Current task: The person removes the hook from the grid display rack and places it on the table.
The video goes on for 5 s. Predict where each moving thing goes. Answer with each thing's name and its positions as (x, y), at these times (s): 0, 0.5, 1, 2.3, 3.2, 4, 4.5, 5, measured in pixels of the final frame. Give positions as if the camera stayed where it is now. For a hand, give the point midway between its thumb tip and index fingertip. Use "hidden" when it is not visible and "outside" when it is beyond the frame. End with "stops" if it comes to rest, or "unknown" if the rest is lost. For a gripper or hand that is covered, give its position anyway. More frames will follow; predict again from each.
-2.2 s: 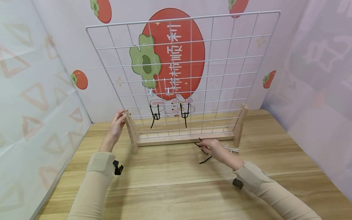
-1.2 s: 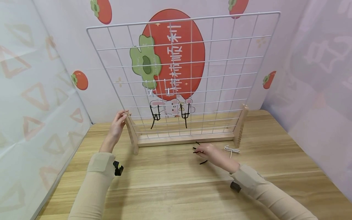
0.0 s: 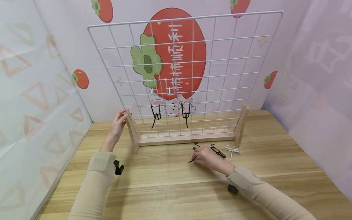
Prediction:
right hand: (193, 161) (192, 164) (192, 158) (192, 130) (187, 128) (186, 126) (186, 122) (186, 118)

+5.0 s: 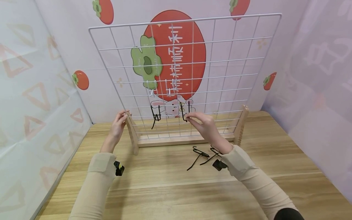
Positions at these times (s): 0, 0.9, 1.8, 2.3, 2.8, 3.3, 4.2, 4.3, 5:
black wire hook: (185, 114) (186, 116) (184, 130) (182, 140) (182, 144) (183, 147) (184, 149) (184, 149) (182, 152)
right hand: (186, 118) (188, 123) (184, 139) (182, 148) (182, 152) (183, 153) (184, 155) (183, 155) (180, 158)

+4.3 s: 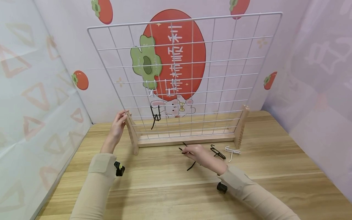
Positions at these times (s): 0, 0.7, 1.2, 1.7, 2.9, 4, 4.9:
black wire hook: (184, 149) (182, 152) (181, 154) (181, 155) (182, 156) (185, 157) (185, 157)
right hand: (183, 156) (180, 158) (179, 162) (178, 163) (178, 167) (174, 154) (176, 128)

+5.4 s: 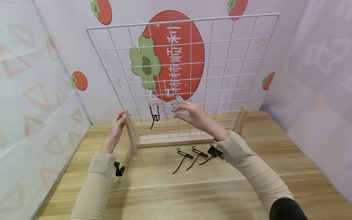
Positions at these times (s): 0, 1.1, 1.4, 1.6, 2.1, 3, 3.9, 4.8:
white wire hook: (168, 91) (168, 91) (168, 91) (168, 91) (167, 91) (168, 88) (171, 92) (179, 106)
right hand: (174, 115) (169, 96) (167, 96) (167, 96) (166, 95) (167, 89) (173, 96) (182, 113)

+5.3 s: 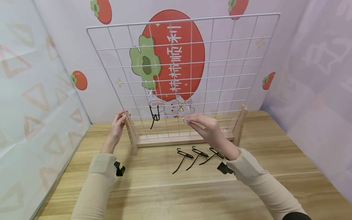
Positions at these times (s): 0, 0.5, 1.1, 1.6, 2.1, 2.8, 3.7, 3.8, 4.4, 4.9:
white wire hook: (185, 117) (189, 125) (195, 133) (201, 140) (208, 146) (213, 152) (215, 157) (215, 158) (214, 159) (213, 160)
right hand: (187, 123) (192, 131) (197, 141) (202, 147) (209, 153) (215, 160) (216, 165) (216, 166) (214, 167) (212, 169)

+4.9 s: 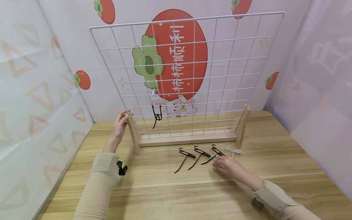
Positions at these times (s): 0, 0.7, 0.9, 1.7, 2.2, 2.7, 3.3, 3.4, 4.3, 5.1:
right hand: (214, 169) (211, 168) (210, 166) (198, 154) (187, 144) (175, 137) (164, 131) (162, 131) (154, 128) (153, 125)

